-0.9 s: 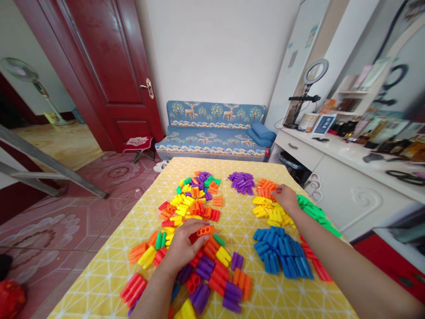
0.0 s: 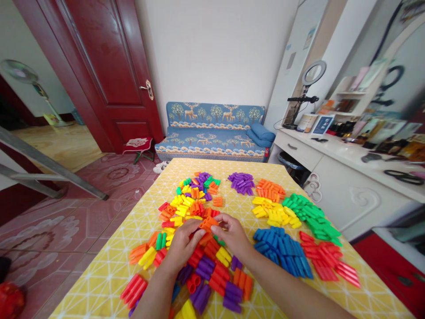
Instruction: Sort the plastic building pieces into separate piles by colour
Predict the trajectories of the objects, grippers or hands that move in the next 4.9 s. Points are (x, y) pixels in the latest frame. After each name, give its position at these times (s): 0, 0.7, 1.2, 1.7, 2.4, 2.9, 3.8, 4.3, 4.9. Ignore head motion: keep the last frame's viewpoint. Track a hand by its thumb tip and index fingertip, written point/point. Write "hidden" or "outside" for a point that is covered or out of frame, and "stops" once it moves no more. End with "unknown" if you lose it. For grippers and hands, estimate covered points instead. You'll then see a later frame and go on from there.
orange plastic piece: (209, 224) (279, 192) (276, 192) hidden hidden hidden hidden hidden hidden
orange plastic piece: hidden hidden hidden hidden hidden (192, 208) (215, 230) (216, 233) (222, 227)
left hand: (205, 230)/(210, 227) (205, 230)/(211, 229) (205, 230)/(211, 230) (194, 221)/(197, 214) (192, 212)/(197, 201) (195, 208)/(196, 202) (215, 228)/(214, 222) (209, 230)/(215, 220) (211, 227)/(216, 221)
right hand: (212, 227)/(212, 224) (284, 192)/(278, 190) (283, 193)/(277, 188) (221, 229)/(216, 222) (212, 237)/(208, 232) (212, 233)/(210, 225) (217, 228)/(216, 224) (217, 228)/(217, 221) (225, 225)/(225, 215)

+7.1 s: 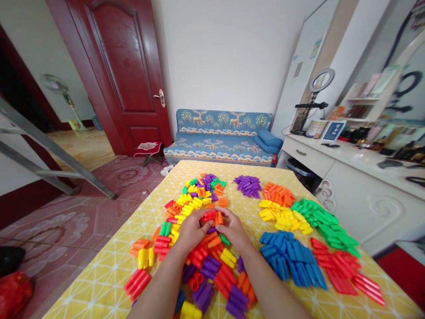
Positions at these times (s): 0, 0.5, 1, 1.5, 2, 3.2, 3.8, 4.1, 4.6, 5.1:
red plastic pieces: (209, 216) (202, 210) (209, 213) (210, 214) (211, 215) (298, 223) (356, 283) (370, 281) (372, 290) (375, 298)
left hand: (211, 222)/(214, 210) (207, 214)/(205, 202) (209, 214)/(207, 202) (212, 219)/(213, 203) (213, 218)/(213, 205) (214, 219)/(214, 209) stops
right hand: (217, 226)/(215, 208) (213, 226)/(214, 210) (222, 215)/(225, 205) (221, 219)/(213, 211) (216, 220)/(215, 212) (296, 224)/(297, 220) (350, 287)/(346, 276) (364, 283)/(364, 277) (376, 284)/(372, 278) (386, 287)/(385, 287)

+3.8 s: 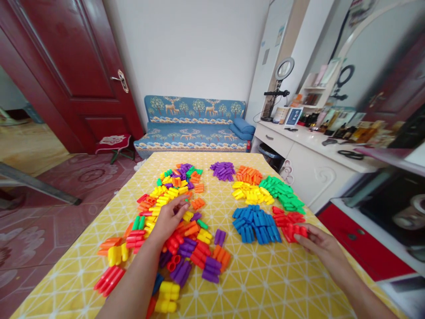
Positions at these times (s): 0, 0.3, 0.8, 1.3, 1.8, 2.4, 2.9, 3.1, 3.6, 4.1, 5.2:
red plastic pieces: (297, 231) (306, 228) (309, 234) (310, 239) stops
red plastic piece: (135, 239) (135, 239) (135, 239) (135, 239) (135, 239) (135, 239) (135, 239) (138, 246) (166, 196) (183, 210) (186, 205)
left hand: (190, 205)/(189, 197) (189, 206)/(189, 197) (189, 206)/(189, 198) (188, 205)/(190, 198) (184, 205)/(189, 200) (179, 201)/(185, 196) (137, 236)/(142, 219) (139, 259)/(146, 232) (176, 202)/(172, 212) (190, 214)/(186, 220) (186, 210)/(189, 200)
right hand: (295, 236)/(294, 229) (304, 231)/(306, 227) (313, 231)/(312, 227) (318, 231)/(318, 231) (205, 217)/(197, 206) (194, 211)/(192, 206) (193, 211)/(193, 206) (193, 211)/(192, 206) (192, 203)/(189, 203) (196, 201)/(194, 198) (193, 205)/(188, 201)

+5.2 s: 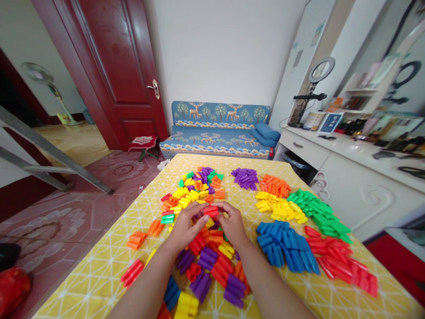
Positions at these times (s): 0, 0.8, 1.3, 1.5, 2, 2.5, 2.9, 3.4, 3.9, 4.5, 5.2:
red plastic piece: (211, 212) (219, 209) (316, 228) (318, 236) hidden hidden hidden hidden hidden hidden hidden
red plastic piece: hidden hidden hidden hidden (192, 245) (192, 245) (195, 238) (201, 226) (211, 216) (281, 216) (337, 251)
left hand: (209, 216)/(212, 206) (205, 213)/(208, 208) (205, 212)/(208, 213) (205, 213)/(208, 214) (204, 212)/(207, 214) (203, 210)/(205, 217) (201, 209)/(204, 216) (202, 210)/(206, 215) (211, 225)/(212, 213) (211, 227)/(212, 223) (210, 224)/(211, 223)
right hand: (216, 211)/(211, 207) (220, 204)/(218, 199) (321, 221)/(319, 217) (327, 232)/(324, 230) (280, 232)/(276, 230) (193, 256)/(194, 235) (201, 241)/(196, 231) (205, 231)/(204, 228) (218, 218)/(216, 216) (289, 215)/(288, 209) (349, 244)/(347, 242)

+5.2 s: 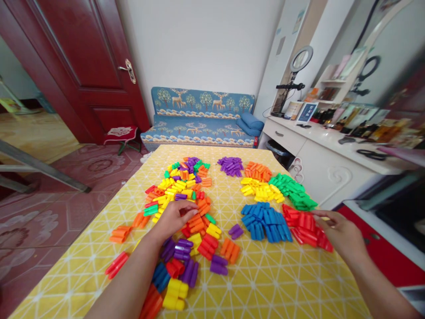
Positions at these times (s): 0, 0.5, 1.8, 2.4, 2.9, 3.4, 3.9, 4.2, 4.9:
red plastic piece: (208, 246) (207, 246) (262, 212) (320, 253) stops
orange plastic piece: (196, 224) (196, 224) (196, 224) (196, 224) (196, 224) (199, 214) (223, 188) (262, 169) (258, 167)
left hand: (197, 211)/(198, 210) (197, 211)/(199, 209) (200, 220)/(203, 210) (199, 218)/(203, 211) (198, 215)/(201, 211) (200, 217)/(203, 214) (198, 212)/(200, 214) stops
right hand: (315, 215)/(314, 214) (204, 254)/(201, 239) (270, 212)/(267, 205) (331, 244)/(326, 237) (202, 228)/(198, 207) (207, 214)/(203, 214) (232, 190)/(232, 185) (267, 167)/(268, 166) (262, 166)/(262, 166)

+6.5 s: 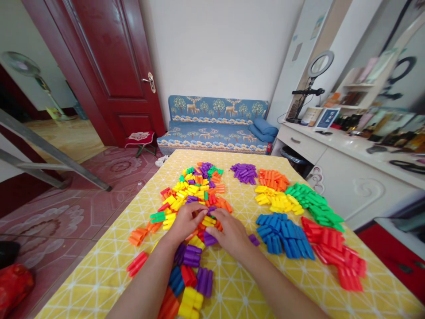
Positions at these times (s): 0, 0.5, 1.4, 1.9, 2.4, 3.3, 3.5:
purple plastic piece: (211, 237) (212, 248) stops
yellow plastic piece: (209, 222) (210, 223) (226, 203) (260, 195) hidden hidden hidden
yellow plastic piece: hidden hidden (212, 205) (212, 205) (212, 205) (214, 215) (218, 210)
yellow plastic piece: hidden hidden hidden hidden (198, 216) (198, 212) (197, 201)
left hand: (207, 212)/(210, 212) (204, 212)/(212, 210) (191, 200)/(190, 192) (193, 204)/(187, 198) (194, 205)/(198, 202) (202, 216)/(205, 205) (200, 203)/(201, 197)
right hand: (209, 227)/(210, 213) (210, 226)/(211, 219) (228, 204)/(230, 200) (254, 198)/(257, 198) (223, 208)/(223, 203) (212, 220)/(208, 210) (215, 215)/(212, 208)

